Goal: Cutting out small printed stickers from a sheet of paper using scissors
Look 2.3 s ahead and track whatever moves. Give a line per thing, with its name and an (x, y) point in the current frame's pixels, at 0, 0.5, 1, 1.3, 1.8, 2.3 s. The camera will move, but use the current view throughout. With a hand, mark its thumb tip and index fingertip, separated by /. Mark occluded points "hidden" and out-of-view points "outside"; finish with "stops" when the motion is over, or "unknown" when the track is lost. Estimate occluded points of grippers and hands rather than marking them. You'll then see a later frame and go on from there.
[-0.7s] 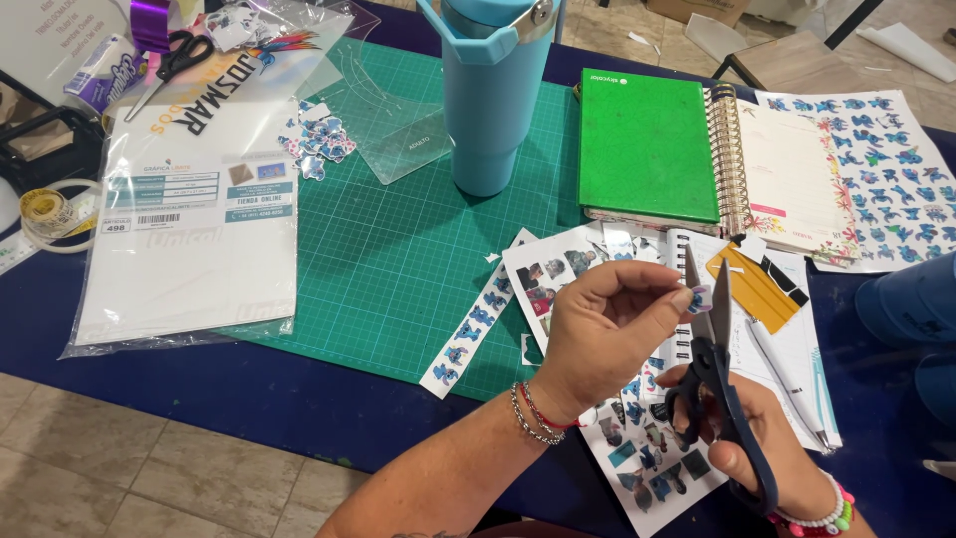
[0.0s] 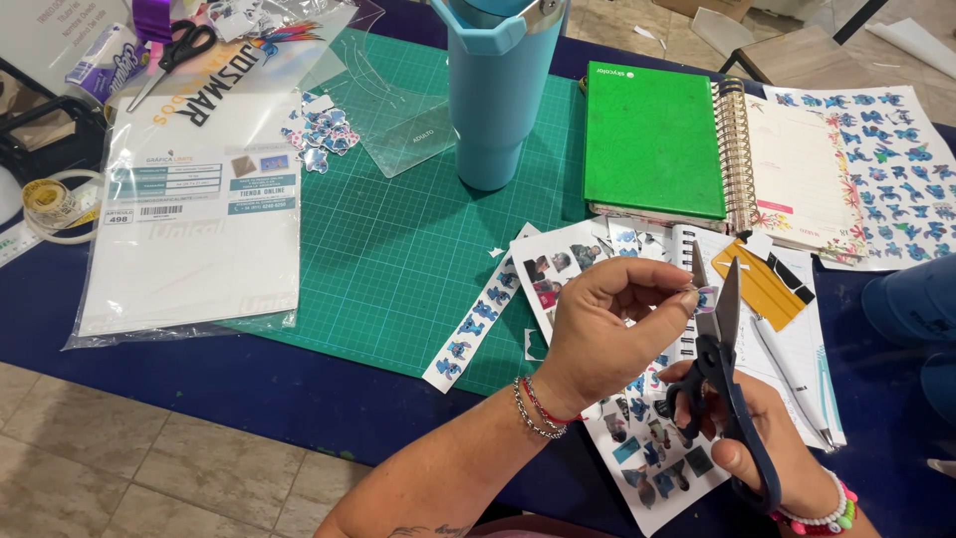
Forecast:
left hand: (692, 299)/(687, 282) (693, 298)/(680, 274) (687, 294)/(688, 275) (690, 296)/(698, 272) (686, 289)/(669, 270) (694, 295)/(691, 277)
right hand: (720, 444)/(673, 387) (723, 445)/(676, 394) (720, 447)/(684, 403) (723, 447)/(686, 401) (720, 444)/(680, 394) (720, 442)/(691, 400)

